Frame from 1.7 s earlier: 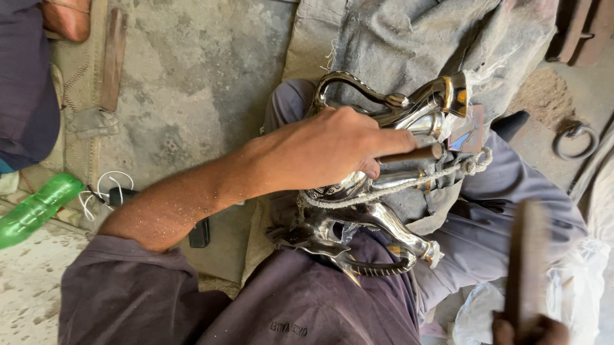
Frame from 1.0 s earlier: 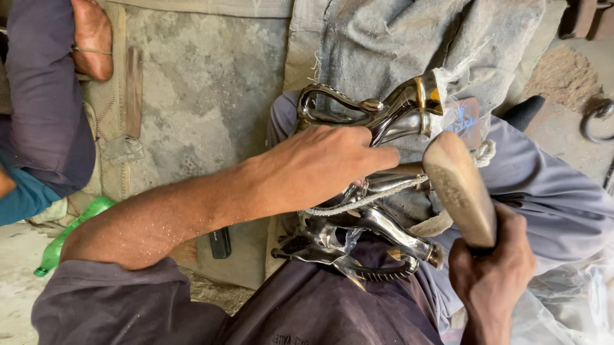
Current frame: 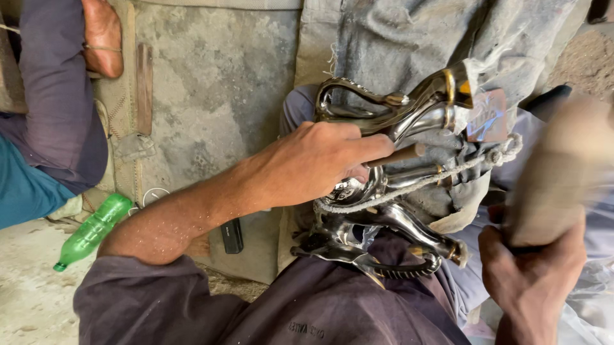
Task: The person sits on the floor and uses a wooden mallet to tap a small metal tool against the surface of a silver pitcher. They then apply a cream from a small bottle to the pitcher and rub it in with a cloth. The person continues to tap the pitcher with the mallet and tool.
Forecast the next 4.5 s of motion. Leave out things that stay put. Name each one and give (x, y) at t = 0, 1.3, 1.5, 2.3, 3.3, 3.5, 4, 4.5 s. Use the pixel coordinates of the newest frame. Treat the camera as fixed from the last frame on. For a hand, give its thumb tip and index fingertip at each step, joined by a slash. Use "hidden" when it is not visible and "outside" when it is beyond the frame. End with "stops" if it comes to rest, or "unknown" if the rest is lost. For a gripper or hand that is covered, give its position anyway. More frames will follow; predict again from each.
wooden mallet: (556, 180) (571, 185) (595, 206) (465, 95) (500, 177) (535, 158) (545, 137) (512, 48)
small metal chisel: (395, 155) (323, 109) (397, 144) (371, 123) (418, 156) (385, 128) (421, 132) (361, 113)
left hand: (362, 169)/(387, 153) (343, 146)/(331, 124) (389, 159)/(409, 132) (380, 147)/(364, 122) (384, 158)/(408, 145) (385, 156)/(378, 125) (381, 139)/(412, 122) (365, 144)/(349, 115)
right hand: (493, 225)/(524, 208) (493, 231)/(541, 211) (508, 213)/(585, 199) (554, 140)/(549, 90) (514, 209)/(540, 175) (536, 197)/(573, 163) (546, 184)/(563, 144) (569, 88)/(575, 31)

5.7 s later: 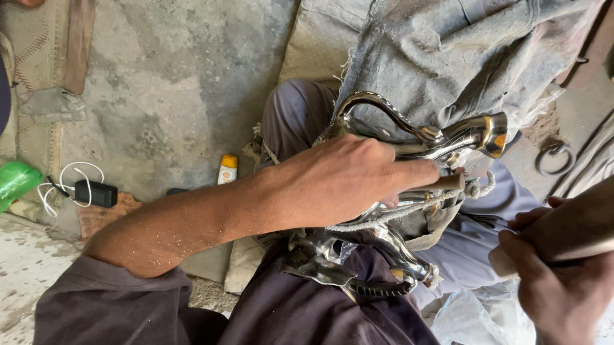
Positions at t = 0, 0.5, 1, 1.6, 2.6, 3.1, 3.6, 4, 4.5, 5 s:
wooden mallet: (571, 228) (490, 146) (409, 165) (476, 105) (531, 239) (549, 222) (497, 218) (529, 207) (552, 156) (489, 237)
small metal chisel: (432, 184) (387, 160) (364, 164) (337, 169) (431, 198) (433, 189) (425, 183) (375, 162) (382, 161) (417, 208)
left hand: (396, 186)/(427, 167) (384, 185)/(379, 160) (357, 191)/(338, 177) (363, 183)/(343, 178) (393, 199)/(429, 198) (401, 201)/(433, 179) (401, 203)/(421, 172) (390, 186)/(382, 158) (384, 192)/(379, 159) (390, 187)/(426, 198)
right hand: (510, 237)/(552, 211) (571, 188)/(581, 133) (570, 210)/(531, 123) (567, 169)/(564, 100) (483, 252)/(520, 235) (495, 242)/(527, 232) (491, 240)/(516, 225) (505, 236)/(536, 223) (518, 211)/(526, 184) (484, 242)/(516, 238)

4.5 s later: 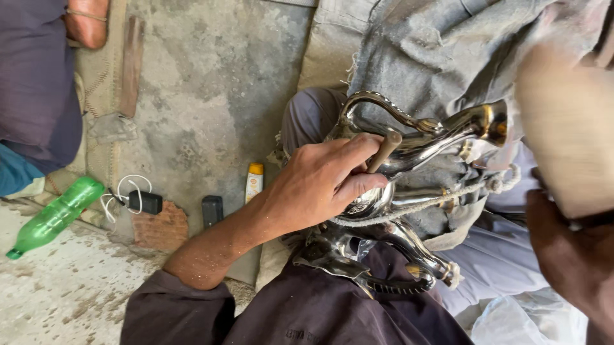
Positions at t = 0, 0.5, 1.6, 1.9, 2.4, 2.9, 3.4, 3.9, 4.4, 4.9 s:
wooden mallet: (571, 139) (509, 229) (562, 191) (508, 150) (436, 112) (421, 128) (578, 134) (548, 82) (477, 62) (433, 123)
small metal chisel: (382, 154) (421, 199) (413, 171) (390, 162) (321, 150) (339, 163) (424, 134) (406, 120) (344, 155) (312, 163)
left hand: (385, 184)/(380, 152) (393, 180)/(430, 188) (384, 167)/(410, 164) (366, 182)/(388, 156) (343, 167)/(325, 154) (360, 174)/(343, 158) (393, 153)/(409, 127) (376, 141)/(385, 120) (359, 175)/(340, 154) (334, 174)/(315, 164)
right hand: (538, 200)/(543, 171) (505, 235)/(540, 230) (500, 231)/(534, 205) (530, 184)/(551, 138) (515, 154)/(490, 68) (547, 137)/(495, 67) outside outside/(605, 60) (545, 108)/(493, 48) (533, 122)/(492, 85)

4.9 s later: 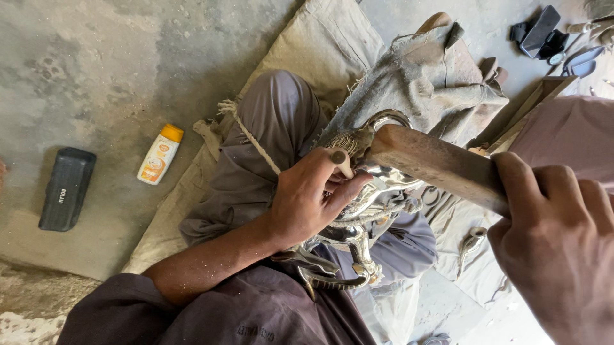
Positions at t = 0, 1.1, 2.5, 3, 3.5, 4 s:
wooden mallet: (446, 168) (480, 160) (470, 129) (446, 187) (461, 162) (434, 150)
small metal chisel: (343, 167) (381, 164) (381, 149) (363, 153) (345, 157) (349, 165)
left hand: (365, 184)/(347, 168) (392, 182)/(381, 162) (387, 166)/(381, 135) (361, 193)/(349, 164) (363, 173)/(350, 157) (369, 171)/(360, 148)
right hand: (514, 191)/(507, 162) (546, 186)/(541, 148) (534, 151)/(516, 105) (536, 192)/(526, 143) (529, 198)/(521, 144) (519, 167)/(502, 118)

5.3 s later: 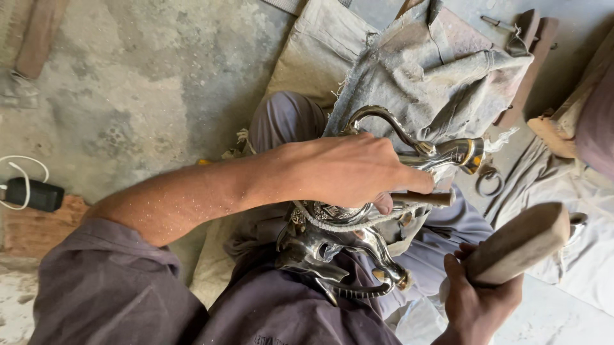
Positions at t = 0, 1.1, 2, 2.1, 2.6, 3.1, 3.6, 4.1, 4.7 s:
wooden mallet: (516, 245) (520, 249) (524, 127) (474, 138) (420, 109) (371, 197) (316, 159) (275, 180) (384, 106)
small metal chisel: (417, 199) (404, 173) (391, 151) (377, 148) (331, 153) (277, 151) hidden hidden (318, 149)
left hand: (386, 190)/(425, 184) (390, 188)/(411, 170) (372, 175)/(377, 152) (372, 175)/(370, 144) (347, 176)/(329, 156) (284, 186)/(297, 164) (340, 191)/(325, 175) (336, 188)/(319, 169) (329, 170)/(320, 147)
right hand: (450, 255)/(482, 248) (457, 261)/(499, 245) (517, 190)/(539, 157) (532, 174)/(531, 127) (514, 142)/(482, 77) (485, 177)/(446, 124) (392, 139)/(364, 107) (349, 162)/(313, 107) (398, 139)/(392, 92)

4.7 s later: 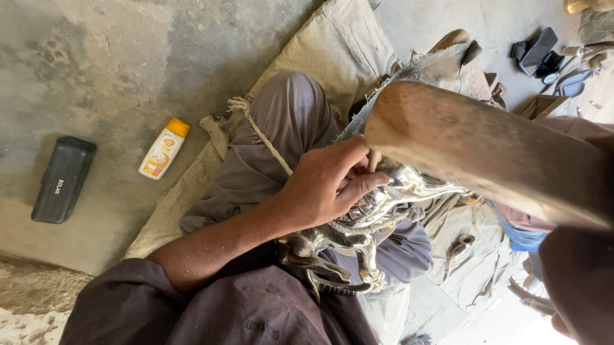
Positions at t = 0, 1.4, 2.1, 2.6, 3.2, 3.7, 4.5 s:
wooden mallet: (494, 155) (493, 210) (487, 215) (478, 216) (509, 208) (528, 190) (498, 198)
small metal chisel: (373, 161) (402, 197) (400, 200) (402, 198) (387, 194) (389, 193) (395, 196)
left hand: (380, 184)/(376, 159) (409, 211)/(400, 197) (408, 212)/(400, 198) (408, 212)/(399, 198) (401, 209)/(396, 187) (400, 211)/(393, 192) (405, 209)/(395, 198)
right hand: (494, 185)/(515, 149) (540, 261)/(566, 222) (536, 256)/(564, 231) (529, 261)/(544, 239) (552, 261)/(592, 225) (553, 246)/(592, 212) (556, 242)/(579, 202)

